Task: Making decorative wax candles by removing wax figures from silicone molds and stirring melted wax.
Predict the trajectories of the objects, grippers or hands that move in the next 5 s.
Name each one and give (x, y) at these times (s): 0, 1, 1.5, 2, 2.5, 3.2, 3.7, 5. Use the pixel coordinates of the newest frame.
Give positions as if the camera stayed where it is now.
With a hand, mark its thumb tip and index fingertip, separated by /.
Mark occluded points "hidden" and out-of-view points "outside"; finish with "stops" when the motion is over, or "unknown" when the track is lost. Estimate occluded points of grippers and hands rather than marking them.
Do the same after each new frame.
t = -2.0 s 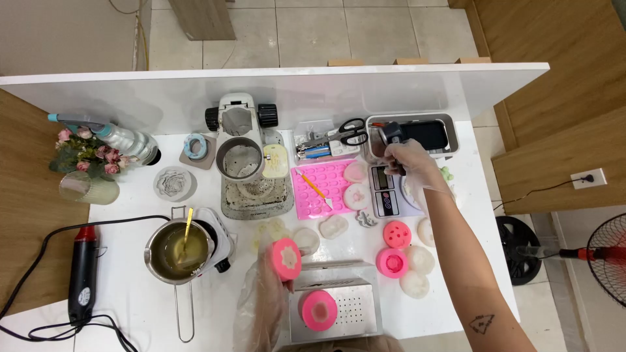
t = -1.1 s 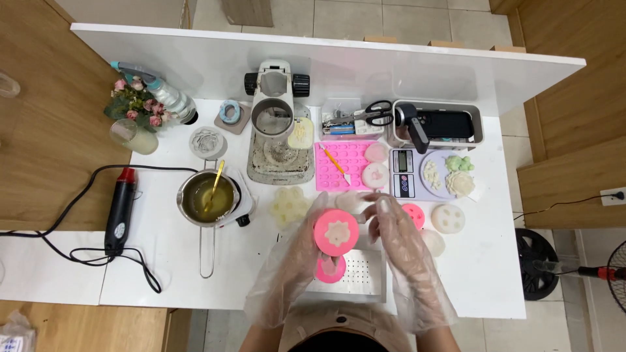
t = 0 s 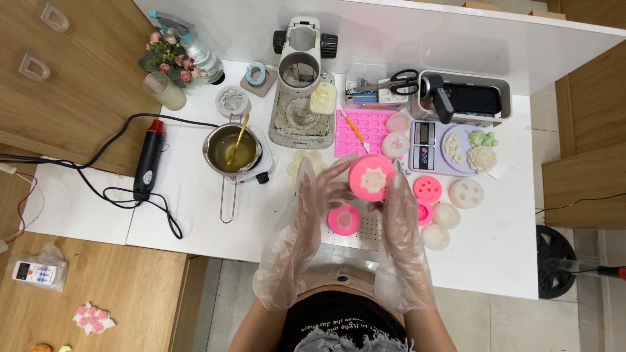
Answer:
large round pink silicone flower mold: (373, 179) (328, 235) (366, 192) (361, 190) (365, 196) (367, 203) (366, 201) (369, 183)
cream wax flower: (373, 180) (334, 238) (368, 193) (365, 192) (366, 197) (369, 202) (367, 201) (369, 184)
left hand: (301, 177)/(349, 164) (366, 143)/(344, 117) (305, 141)/(330, 142) (357, 168)/(364, 175) (362, 170)/(368, 179) (363, 168)/(369, 192) (355, 164)/(369, 177) (349, 168)/(354, 150)
right hand: (400, 178)/(376, 177) (342, 214)/(337, 222) (390, 182)/(371, 187) (386, 182)/(376, 197) (392, 176)/(381, 189) (387, 183)/(377, 200) (392, 180)/(371, 187) (392, 173)/(374, 175)

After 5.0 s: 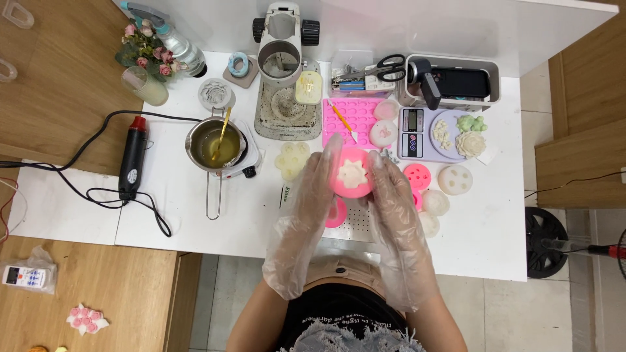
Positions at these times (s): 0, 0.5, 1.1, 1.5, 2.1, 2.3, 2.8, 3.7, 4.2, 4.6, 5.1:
large round pink silicone flower mold: (352, 173) (354, 180) (357, 181) (359, 186) (362, 190) (359, 191) (363, 193) (360, 176) stops
cream wax flower: (352, 174) (353, 181) (355, 181) (358, 187) (362, 191) (360, 191) (363, 193) (360, 170) (359, 172) (360, 171) (355, 172)
left hand: (330, 158)/(337, 140) (335, 156)/(350, 153) (335, 157)/(350, 162) (343, 181)/(344, 170) (355, 150)/(352, 177) (342, 148)/(363, 164) (342, 155)/(362, 158) (328, 170)/(356, 155) (336, 176)/(354, 158) (339, 177)/(354, 158) (335, 172)/(354, 153)
right hand: (374, 161)/(357, 164) (372, 153)/(361, 175) (387, 160)/(365, 168) (394, 164)/(374, 182) (390, 167)/(388, 196) (390, 169)/(387, 196) (400, 166)/(380, 182) (392, 170)/(374, 158) (387, 177)/(381, 160) (387, 173)/(385, 158) (380, 175)/(376, 153)

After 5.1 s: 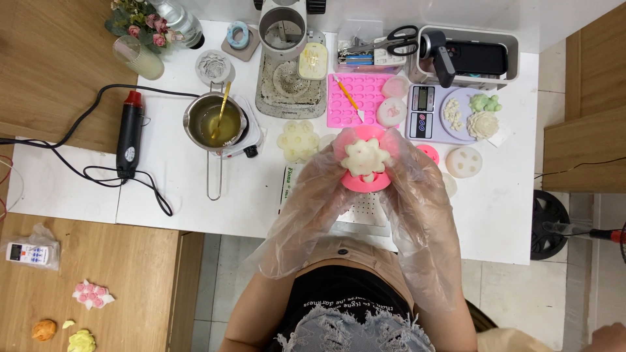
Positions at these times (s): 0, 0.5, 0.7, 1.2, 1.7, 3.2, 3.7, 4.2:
large round pink silicone flower mold: (365, 158) (364, 158) (360, 152) (354, 147) (348, 155) (347, 146) (354, 173) (384, 239)
cream wax flower: (365, 157) (364, 160) (360, 151) (361, 145) (396, 136) (368, 197) stops
left hand: (342, 156)/(362, 136) (343, 156)/(357, 132) (339, 146)/(356, 127) (342, 153)/(337, 140) (333, 146)/(332, 145) (340, 154)/(327, 134) (352, 170)/(352, 156) (392, 241)/(395, 229)
right hand: (391, 160)/(387, 136) (389, 161)/(383, 137) (386, 154)/(383, 139) (344, 166)/(370, 120) (417, 130)/(391, 115) (385, 155)/(376, 140) (394, 146)/(402, 122) (400, 127)/(433, 112)

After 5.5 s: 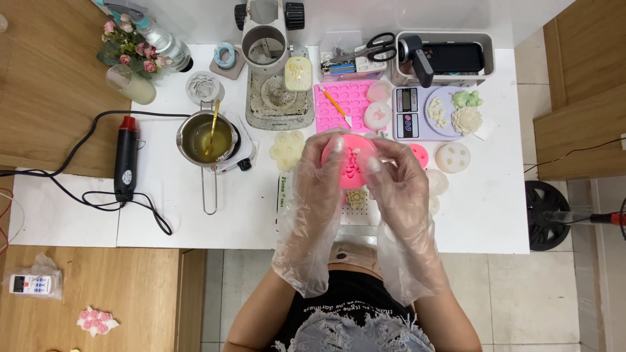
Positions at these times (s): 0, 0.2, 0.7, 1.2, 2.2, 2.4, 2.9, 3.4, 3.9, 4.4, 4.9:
large round pink silicone flower mold: (349, 161) (354, 162) (351, 182) (349, 190) (353, 204) (352, 199) (343, 194) (344, 203) (340, 200) (336, 195) (337, 200)
small broken wax petal: hidden hidden hidden (356, 177) (365, 193) (363, 188) (355, 187) (358, 195) (353, 195) (346, 180) hidden
left hand: (335, 145)/(340, 137) (340, 140)/(348, 140) (353, 150)/(356, 157) (345, 141)/(359, 163) (369, 172)/(369, 186) (359, 165)/(364, 162) (358, 167)/(358, 175) (353, 174)/(355, 174) (359, 178)/(355, 181) (342, 159)/(339, 188) (345, 173)/(338, 188)
right hand: (373, 156)/(370, 146) (377, 156)/(373, 147) (368, 171)/(364, 163) (374, 187)/(365, 169) (374, 192)/(365, 187) (374, 189)/(364, 181) (355, 198)/(362, 178) (360, 200)/(360, 185) (354, 201)/(359, 183) (348, 193)/(359, 168) (350, 198)/(351, 174)

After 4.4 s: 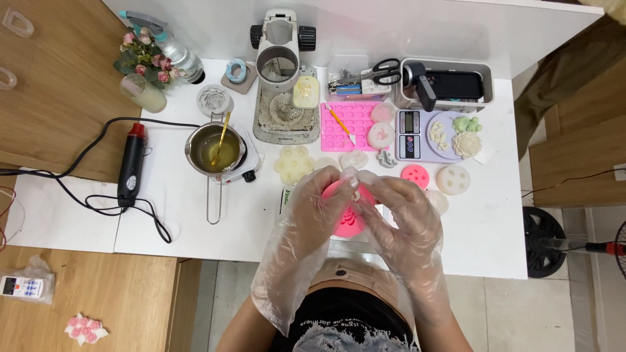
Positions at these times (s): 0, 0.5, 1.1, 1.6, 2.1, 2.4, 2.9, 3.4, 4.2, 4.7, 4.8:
large round pink silicone flower mold: (348, 208) (349, 214) (342, 231) (340, 238) (342, 237) (318, 202) (317, 157) (335, 134) stops
small broken wax petal: (356, 195) hidden hidden hidden hidden hidden (425, 179) (424, 154) (387, 173) (358, 188) (353, 189)
left hand: (354, 175)/(349, 202) (355, 189)/(347, 203) (347, 212)/(356, 208) (340, 217)/(347, 219) (339, 210)/(347, 205) (302, 188)/(305, 180) (312, 154)/(304, 146) (334, 127)/(331, 120) (355, 185)/(364, 177) (342, 195)/(358, 180) (333, 198)/(350, 181)
right hand: (357, 208)/(370, 184) (359, 212)/(362, 189) (356, 231)/(356, 207) (352, 239)/(347, 213) (360, 226)/(361, 213) (400, 196)/(396, 187) (425, 183)/(422, 176) (423, 159)/(425, 150) (388, 184)/(395, 172) (365, 212)/(378, 181) (376, 210)/(389, 184)

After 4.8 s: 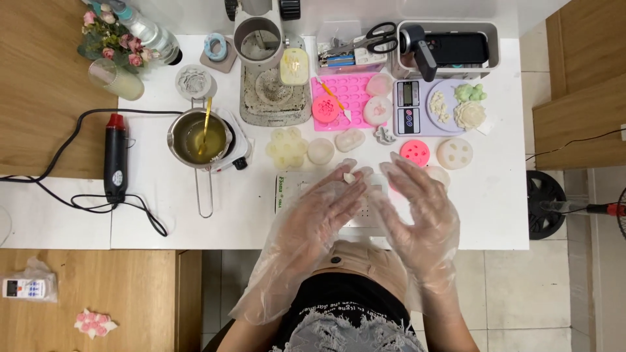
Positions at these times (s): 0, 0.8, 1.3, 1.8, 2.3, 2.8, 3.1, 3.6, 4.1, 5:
cream wax flower: hidden (364, 194) (398, 176) (413, 157) (410, 156) (404, 150) (404, 148) (399, 151) stops
small broken wax petal: (348, 178) (300, 202) (338, 182) (372, 151) (391, 150) (392, 151) (399, 154) hidden hidden hidden
left hand: (328, 190)/(345, 169) (292, 214)/(302, 194) (328, 193)/(340, 174) (363, 166)/(373, 142) (386, 172)/(389, 140) (372, 168)/(386, 140) (378, 173)/(392, 142) (374, 173)/(388, 143) (375, 161)/(390, 142) (366, 160)/(382, 141)
right hand: (374, 199)/(386, 171) (354, 213)/(372, 190) (394, 193)/(405, 171) (444, 167)/(427, 154) (443, 167)/(427, 156) (435, 161)/(425, 151) (434, 160)/(424, 154) (426, 165)/(420, 153) (424, 165)/(421, 151) (442, 161)/(421, 150)

